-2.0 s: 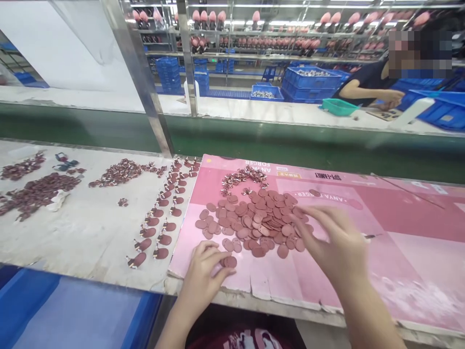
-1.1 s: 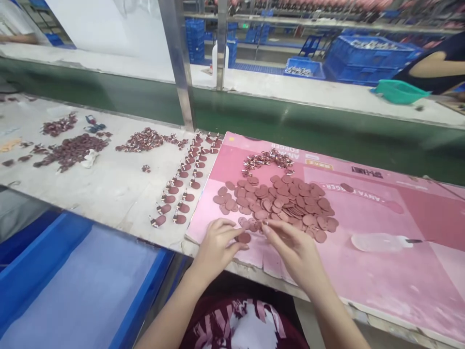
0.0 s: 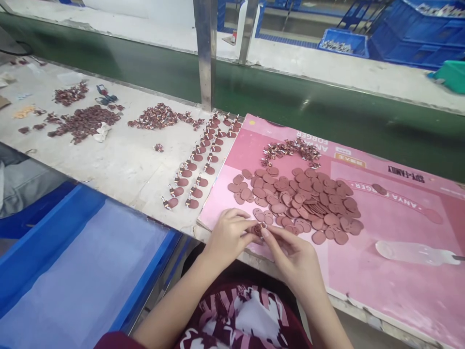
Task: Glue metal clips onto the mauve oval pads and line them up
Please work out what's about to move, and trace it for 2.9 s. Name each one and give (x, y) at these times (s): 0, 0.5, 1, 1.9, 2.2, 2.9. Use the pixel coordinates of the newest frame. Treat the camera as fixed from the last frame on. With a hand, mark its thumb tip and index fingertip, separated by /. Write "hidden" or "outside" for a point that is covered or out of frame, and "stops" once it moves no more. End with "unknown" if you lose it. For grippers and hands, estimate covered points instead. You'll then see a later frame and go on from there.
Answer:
mauve oval pad: (256, 231) (256, 230) (253, 230) (253, 230) (253, 229) (257, 221)
small metal clip piece: (263, 226) (262, 226) (260, 226) (260, 226) (260, 225) (259, 217)
left hand: (256, 232)/(262, 230) (254, 232)/(262, 231) (252, 233)/(261, 227) (251, 234)/(263, 226) (252, 234)/(263, 225) (261, 234)/(251, 200)
right hand: (262, 232)/(258, 229) (262, 232)/(257, 230) (263, 231)/(256, 232) (261, 232)/(257, 230) (261, 231)/(256, 228) (258, 217)/(261, 222)

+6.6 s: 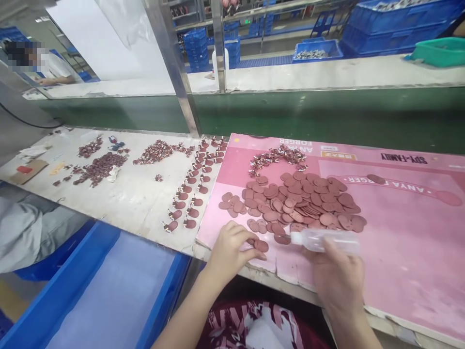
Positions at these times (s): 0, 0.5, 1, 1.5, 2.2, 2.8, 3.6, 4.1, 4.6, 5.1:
clear plastic glue bottle: (325, 240) (301, 245) (300, 247) (301, 252) (301, 257) (308, 260) (314, 260) (416, 241) hidden hidden
left hand: (267, 256)/(260, 246) (267, 258)/(260, 245) (268, 255)/(265, 243) (267, 253)/(264, 244) (267, 251)/(264, 244) (265, 252)/(261, 245) (265, 252)/(260, 246) (260, 244)/(261, 235) (259, 247)/(260, 237) (261, 251)/(261, 239)
right hand: (324, 237)/(318, 240) (291, 238)/(293, 243) (291, 238)/(291, 244) (287, 243)/(293, 247) (286, 247)/(292, 248) (291, 251)/(296, 252) (301, 249)/(305, 250) (382, 229)/(438, 232) (291, 190)/(270, 187) (269, 177)/(250, 185)

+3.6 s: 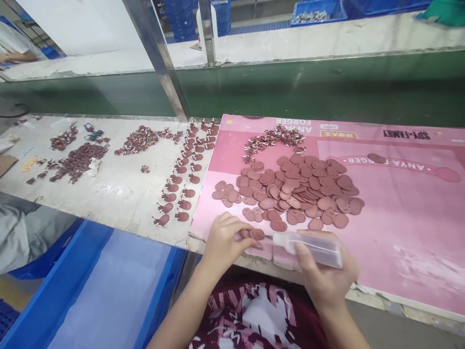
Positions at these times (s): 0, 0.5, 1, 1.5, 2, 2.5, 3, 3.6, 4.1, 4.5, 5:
clear plastic glue bottle: (311, 248) (412, 221) hidden hidden hidden hidden (419, 223) stops
small metal clip piece: hidden hidden hidden hidden hidden hidden (248, 155) (256, 230) (253, 230) stops
left hand: (261, 241)/(256, 235) (256, 233)/(256, 224) (254, 236)/(255, 226) (256, 240)/(256, 228) (255, 238)/(255, 227) (253, 234)/(254, 226) (251, 235)/(253, 225) (249, 235)/(251, 229) (247, 233)/(251, 230) stops
right hand: (298, 239)/(302, 239) (381, 212)/(437, 212) (288, 175)/(265, 174) (264, 162)/(244, 172) (261, 160)/(252, 168) (265, 160)/(257, 163) (250, 159)/(247, 160) (257, 234)/(260, 232) (252, 236)/(252, 236) (250, 236)/(249, 236) (249, 236)/(248, 237)

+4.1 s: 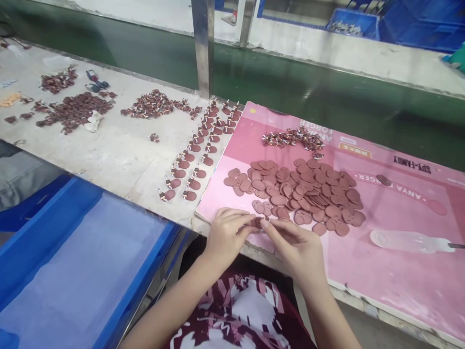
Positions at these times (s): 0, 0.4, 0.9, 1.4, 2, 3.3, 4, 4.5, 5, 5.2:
mauve oval pad: (256, 223) (257, 223) (257, 223) (254, 222) (254, 223) (254, 222) (261, 222) (265, 228) stops
small metal clip piece: (264, 220) (263, 219) (263, 220) (259, 219) (259, 218) (258, 216) (269, 220) (272, 227) (267, 226) (267, 226)
left hand: (255, 223)/(260, 220) (253, 223)/(260, 221) (253, 223)/(260, 223) (247, 224)/(258, 224) (247, 225)/(259, 226) (249, 226)/(260, 221) (256, 226)/(264, 219) (253, 229)/(267, 226) (250, 231)/(266, 228) (249, 231)/(266, 227)
right hand: (263, 226)/(261, 226) (261, 225)/(258, 226) (261, 225)/(257, 226) (258, 225)/(255, 227) (257, 223)/(255, 226) (255, 221)/(256, 217) (267, 231)/(268, 221) (274, 239)/(272, 237) (271, 236)/(268, 237) (271, 236)/(267, 237)

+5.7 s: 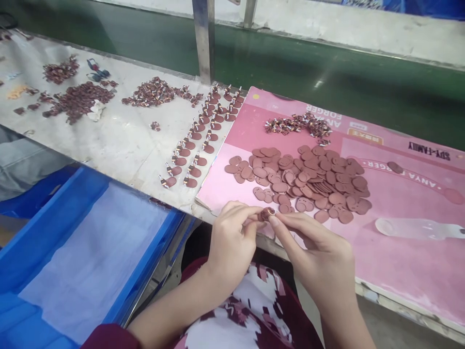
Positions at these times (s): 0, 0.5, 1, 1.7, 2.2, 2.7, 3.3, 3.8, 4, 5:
mauve oval pad: (264, 215) (268, 214) (284, 223) (321, 278) (321, 280) (325, 282) (321, 259) (286, 197) (270, 147) (227, 123)
small metal clip piece: (270, 212) (274, 209) (281, 219) (312, 267) (310, 267) (315, 269) (334, 259) (287, 191) (272, 141) (227, 117)
left hand: (250, 219)/(267, 213) (259, 221)/(273, 211) (281, 231)/(280, 213) (312, 276)/(335, 266) (322, 278)/(329, 265) (318, 281)/(333, 265) (314, 266)/(343, 262) (262, 202)/(260, 164) (244, 182)/(251, 173) (234, 182)/(245, 175)
right hand: (274, 222)/(268, 223) (278, 219)/(273, 218) (303, 215)/(299, 207) (331, 256)/(309, 270) (317, 256)/(308, 272) (326, 261)/(318, 268) (398, 257)/(348, 219) (290, 189)/(286, 194) (268, 138)/(266, 146) (231, 118)/(233, 120)

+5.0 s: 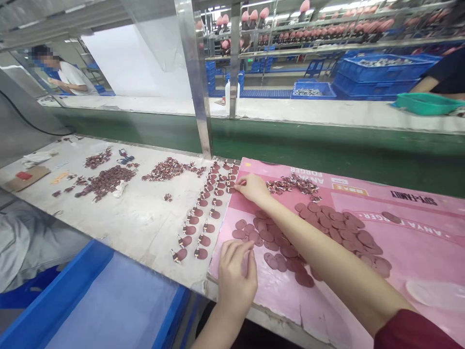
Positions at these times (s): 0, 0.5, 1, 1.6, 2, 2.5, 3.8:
clear plastic glue bottle: (438, 296) (438, 296) outside (375, 301) (332, 293) (329, 293) (338, 298)
mauve oval pad: hidden hidden (258, 235) (281, 285) stops
left hand: (247, 253)/(257, 244) (239, 225)/(242, 218) (256, 236)/(264, 238) (289, 298)/(283, 287) (292, 299)/(280, 283) (294, 296)/(281, 283) (290, 293)/(284, 284)

